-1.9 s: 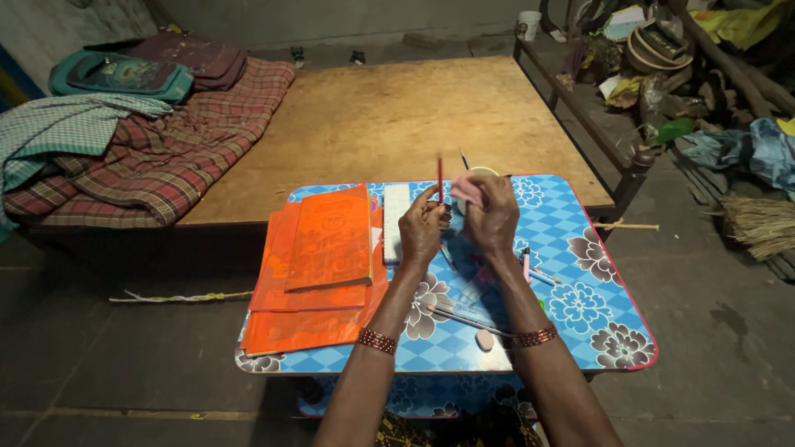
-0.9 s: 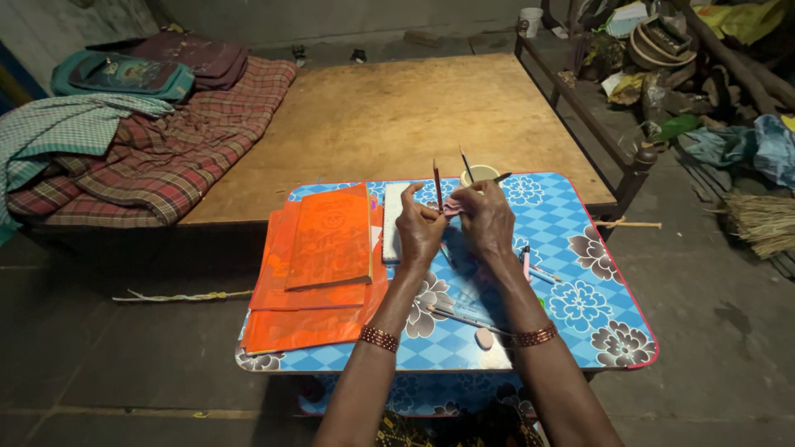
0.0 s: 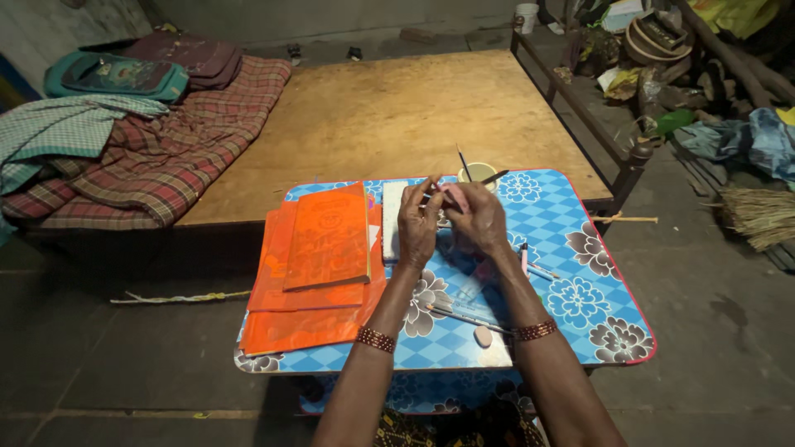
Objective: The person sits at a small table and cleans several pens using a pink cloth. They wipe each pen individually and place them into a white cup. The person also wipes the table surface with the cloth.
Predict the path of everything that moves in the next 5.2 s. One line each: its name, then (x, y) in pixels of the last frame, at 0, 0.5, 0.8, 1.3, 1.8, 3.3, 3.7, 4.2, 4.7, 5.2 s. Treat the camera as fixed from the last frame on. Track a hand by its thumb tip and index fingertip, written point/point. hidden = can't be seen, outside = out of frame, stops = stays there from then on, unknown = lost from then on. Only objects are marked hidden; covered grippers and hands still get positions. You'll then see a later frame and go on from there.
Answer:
pink cloth: (457, 199) (452, 206) (450, 196) (449, 208) (448, 209) (451, 208) (448, 209) (498, 195) (520, 195) (526, 191)
red pencil: (434, 186) (420, 197) (428, 199) (423, 190) (425, 193) (421, 193) (427, 184) (440, 171) (477, 159) (481, 160)
left hand: (438, 197)/(438, 180) (418, 188)/(410, 190) (426, 190)/(414, 195) (424, 190)/(425, 185) (432, 193)/(425, 189) (433, 193)/(423, 197) (437, 196)/(433, 185) (449, 178)/(445, 171) (477, 167)/(471, 153) (476, 165)/(473, 157)
right hand: (447, 208)/(451, 183) (451, 214)/(450, 197) (448, 204)/(445, 183) (438, 217)/(441, 202) (432, 213)/(438, 201) (439, 218)/(445, 196) (441, 213)/(438, 198) (503, 174)/(507, 169) (527, 175)/(533, 172) (534, 170)/(540, 168)

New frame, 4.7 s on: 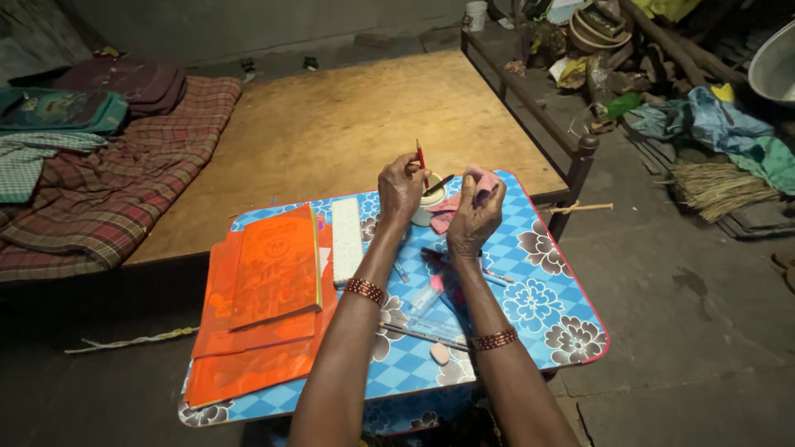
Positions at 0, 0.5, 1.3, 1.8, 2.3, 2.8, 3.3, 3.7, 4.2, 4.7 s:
pink cloth: (466, 196) (471, 191) (474, 200) (521, 209) (534, 212) (519, 220) (509, 222) (485, 198) (414, 182) (392, 212)
red pencil: (421, 161) (427, 161) (421, 178) stops
blue and white patterned pencil: hidden hidden (458, 259) (458, 259) (459, 248) (453, 263) (433, 246) (407, 202) (408, 209) (371, 186)
left hand: (424, 168)/(417, 154) (425, 166)/(421, 157) (415, 240)/(421, 230) (432, 252)/(436, 251) (423, 239)/(425, 243) (416, 243)/(426, 249) (401, 242)/(405, 239) (380, 226)/(392, 210) (395, 228)/(402, 223) (378, 229)/(381, 217)
right hand: (470, 176)/(477, 172) (477, 170)/(483, 167) (458, 184)/(460, 175) (514, 189)/(514, 185) (529, 194)/(529, 189) (512, 198)/(510, 194) (500, 200)/(500, 194) (487, 173)/(489, 169) (407, 158)/(406, 155) (376, 206)/(375, 198)

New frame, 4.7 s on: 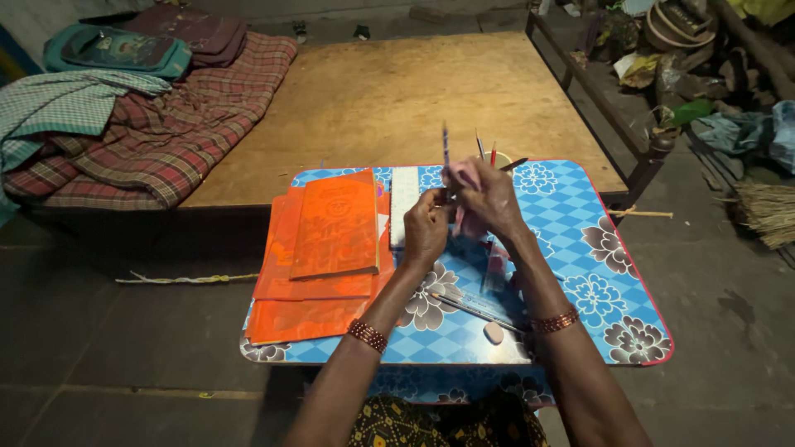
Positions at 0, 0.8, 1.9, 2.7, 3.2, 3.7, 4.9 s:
pink cloth: (465, 189) (458, 190) (461, 215) (459, 172) (456, 190) (461, 190) (463, 172)
blue and white patterned pencil: (446, 161) (446, 155) (443, 165) (449, 179) (439, 163) (444, 164) (447, 168)
left hand: (443, 205)/(447, 194) (445, 203)/(443, 198) (447, 211)/(442, 206) (448, 208)/(452, 205) (441, 201)/(447, 187) (440, 203)/(451, 194) (442, 208)/(431, 206)
right hand: (450, 181)/(449, 173) (451, 182)/(462, 168) (449, 198)/(461, 182) (448, 150)/(466, 136) (442, 170)/(455, 158) (447, 170)/(458, 157) (457, 152)/(465, 141)

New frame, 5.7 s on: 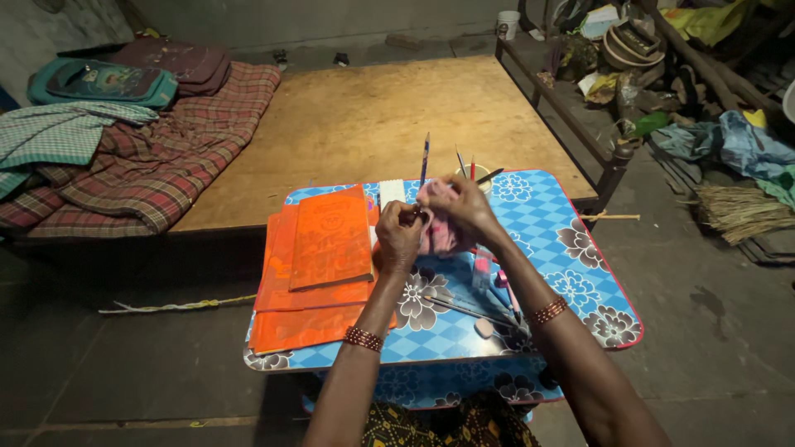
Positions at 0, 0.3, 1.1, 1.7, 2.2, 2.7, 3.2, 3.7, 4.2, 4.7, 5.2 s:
pink cloth: (439, 219) (446, 187) (461, 187) (456, 183) (452, 180) (451, 178) (458, 184) (462, 178) (461, 182) (446, 185) (449, 172)
blue and white patterned pencil: (424, 170) (429, 175) (442, 181) (439, 181) (435, 177) (436, 179) (436, 181) (440, 187) (442, 178) (431, 173) hidden
left hand: (424, 213)/(412, 212) (422, 216)/(414, 213) (432, 215)/(445, 214) (429, 211)/(440, 208) (432, 213)/(425, 216) (427, 213)/(423, 213) (430, 214)/(442, 212) (432, 212)/(445, 220) (428, 213)/(440, 208) (426, 209)/(416, 212) (431, 214)/(418, 214)
right hand: (425, 201)/(432, 190) (436, 166)/(437, 161) (453, 167)/(452, 157) (450, 161)/(450, 154) (448, 158)/(450, 149) (446, 153)/(448, 147) (450, 163)/(449, 156) (455, 155)/(449, 149) (452, 161)/(451, 152) (438, 165)/(442, 157) (444, 146)/(446, 139)

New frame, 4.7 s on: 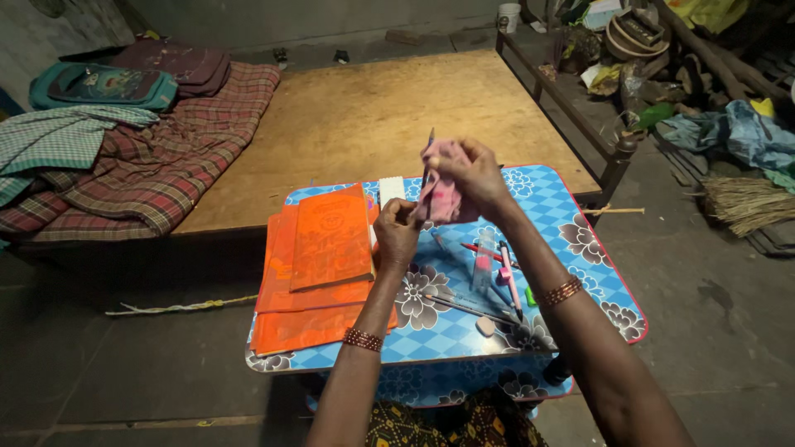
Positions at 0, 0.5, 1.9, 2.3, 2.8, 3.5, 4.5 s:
pink cloth: (442, 183) (445, 169) (446, 192) (432, 207) (451, 232) stops
blue and white patterned pencil: (427, 170) hidden (439, 154) (415, 177) (407, 165) (399, 164) (414, 171)
left hand: (424, 207)/(414, 211) (428, 212)/(416, 213) (421, 200)/(419, 191) (416, 178)/(420, 166) (407, 154)/(404, 146) (396, 154)/(407, 147) (417, 160)/(409, 156)
right hand: (434, 162)/(438, 154) (438, 143)/(442, 136) (436, 178)/(442, 171) (419, 196)/(426, 188) (433, 224)/(438, 208) (433, 225)/(431, 211) (435, 226)/(439, 207)

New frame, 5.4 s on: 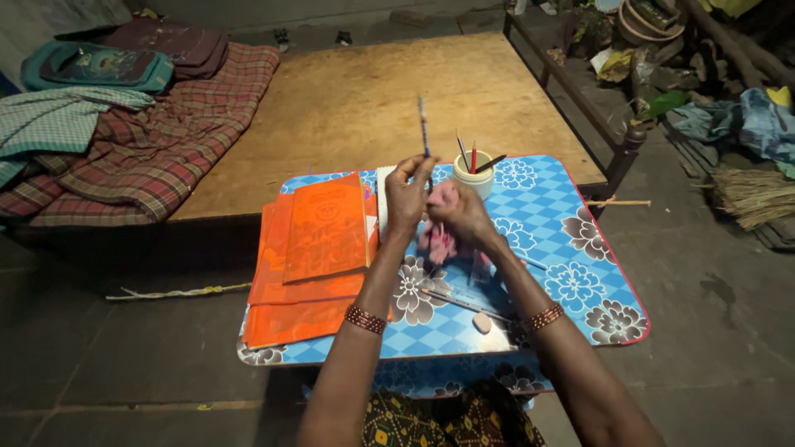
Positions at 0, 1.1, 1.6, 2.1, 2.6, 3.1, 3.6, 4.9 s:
pink cloth: (440, 222) (528, 185) (528, 187) (525, 186) (527, 187) (449, 192) (429, 188) (445, 174)
blue and white patterned pencil: (425, 139) (466, 141) (461, 144) stops
clear plastic ruler: (482, 259) (482, 259) (482, 259) (492, 257) (432, 166) (421, 178) (423, 174) (441, 195)
left hand: (430, 163)/(434, 161) (471, 158)/(459, 139) (463, 228)/(480, 214) (488, 251)/(493, 242) (422, 184)/(433, 176) (423, 209)/(427, 199) (428, 213)/(433, 207) (441, 218)/(449, 207)
right hand: (429, 210)/(432, 200) (534, 163)/(546, 163) (542, 163)/(555, 168) (537, 166)/(550, 168) (553, 174)/(550, 168) (451, 189)/(466, 173) (431, 205)/(436, 175) (450, 199)/(451, 169)

